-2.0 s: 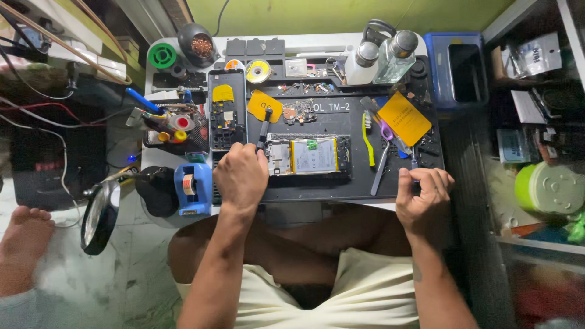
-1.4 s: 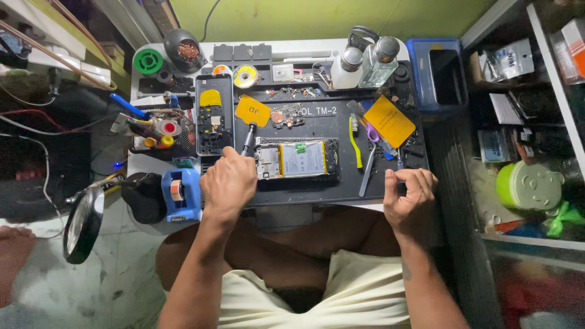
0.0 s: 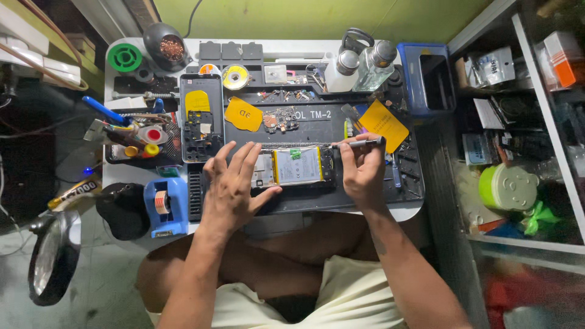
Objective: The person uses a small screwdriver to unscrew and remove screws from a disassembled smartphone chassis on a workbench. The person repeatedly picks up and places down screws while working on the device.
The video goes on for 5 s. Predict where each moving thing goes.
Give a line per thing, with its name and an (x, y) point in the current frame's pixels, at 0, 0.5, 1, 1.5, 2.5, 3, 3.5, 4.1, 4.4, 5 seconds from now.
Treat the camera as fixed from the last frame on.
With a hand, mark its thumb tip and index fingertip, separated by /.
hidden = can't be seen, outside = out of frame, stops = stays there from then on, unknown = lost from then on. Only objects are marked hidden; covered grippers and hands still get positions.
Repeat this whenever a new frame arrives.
small black precision screwdriver: (360, 143) (356, 139) (352, 138) (349, 136) (339, 135) (337, 131) (339, 127) (348, 127) stops
right hand: (344, 144)/(353, 139) (340, 140)/(348, 133) (337, 140)/(343, 133) (335, 139)/(341, 132) (327, 142)/(327, 135) (327, 132)/(325, 127) (335, 128)/(338, 119) (343, 128)/(347, 118) stops

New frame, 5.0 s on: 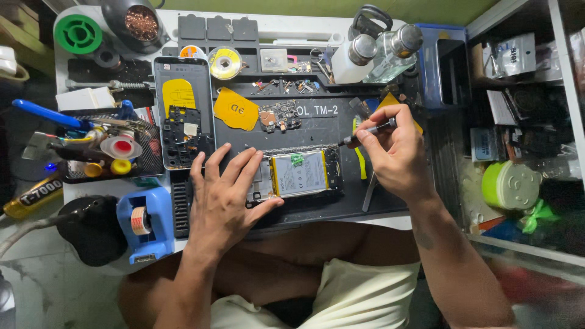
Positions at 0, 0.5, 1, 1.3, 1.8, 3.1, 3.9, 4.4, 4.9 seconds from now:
small black precision screwdriver: (367, 133) (365, 132) (357, 139) (348, 139) hidden (350, 143) stops
right hand: (361, 132)/(368, 118) (360, 131)/(367, 119) (348, 139)/(354, 136) (341, 125)/(335, 117) (344, 132)/(326, 112) (345, 128)/(331, 115) (348, 141)/(336, 109) (346, 134)/(339, 116) (356, 146)/(344, 117)

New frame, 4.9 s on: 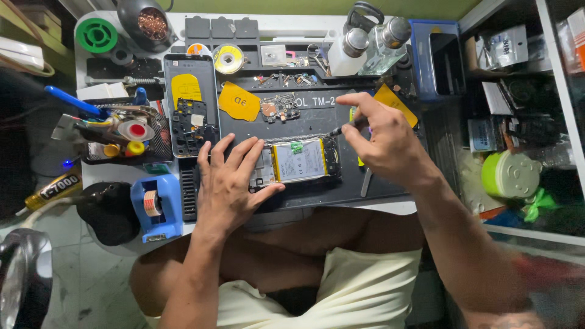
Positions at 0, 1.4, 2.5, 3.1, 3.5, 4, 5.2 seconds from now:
small black precision screwdriver: (348, 126) hidden (370, 129) (360, 128) (358, 128) (356, 128) hidden
right hand: (349, 129)/(337, 102) (349, 134)/(322, 117) (362, 133)/(366, 121) (356, 131)/(355, 121) (356, 131)/(354, 122) (349, 133)/(354, 122) (335, 118)/(330, 101)

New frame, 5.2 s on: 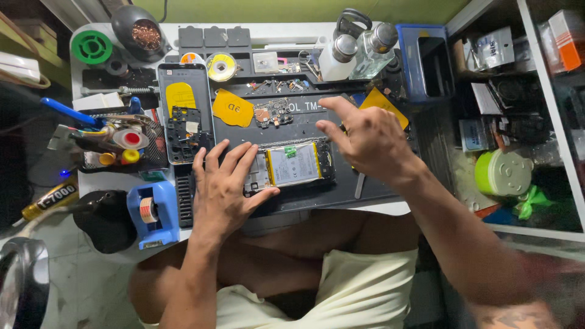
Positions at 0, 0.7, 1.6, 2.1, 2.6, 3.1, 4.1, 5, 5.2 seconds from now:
right hand: (325, 121)/(321, 105) (337, 131)/(324, 104) (334, 124)/(325, 117) (336, 126)/(324, 109) (336, 127)/(325, 105) (336, 124)/(327, 108) (334, 132)/(326, 98) (333, 120)/(324, 113) (341, 133)/(317, 106)

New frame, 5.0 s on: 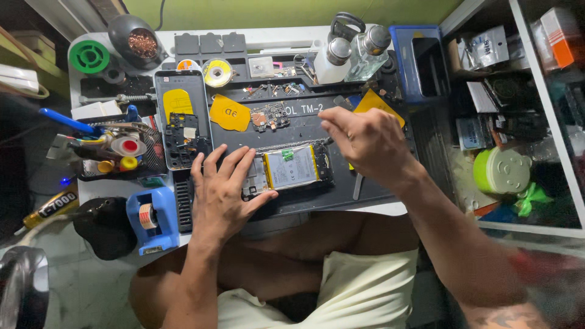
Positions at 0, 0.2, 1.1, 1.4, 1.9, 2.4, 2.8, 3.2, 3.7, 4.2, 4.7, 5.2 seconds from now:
right hand: (329, 123)/(320, 116) (337, 135)/(312, 109) (332, 130)/(312, 104) (333, 128)/(317, 105) (331, 131)/(315, 108) (336, 123)/(325, 112) (331, 125)/(320, 113) (332, 123)/(321, 110) (336, 126)/(318, 113) (332, 136)/(303, 121) (333, 131)/(313, 118) (332, 125)/(317, 117)

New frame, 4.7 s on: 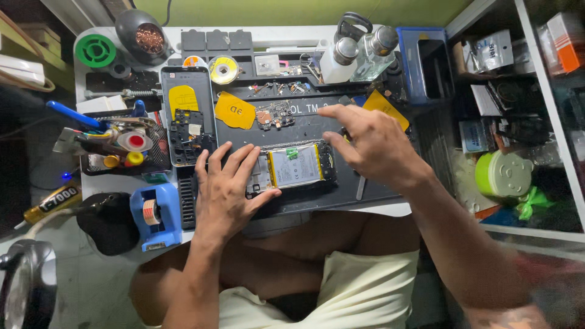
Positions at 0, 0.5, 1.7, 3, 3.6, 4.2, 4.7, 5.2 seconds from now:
right hand: (339, 131)/(319, 118) (338, 125)/(323, 116) (335, 127)/(317, 110) (345, 138)/(319, 108) (344, 126)/(331, 110) (347, 126)/(329, 108) (340, 130)/(323, 107) (340, 133)/(329, 116)

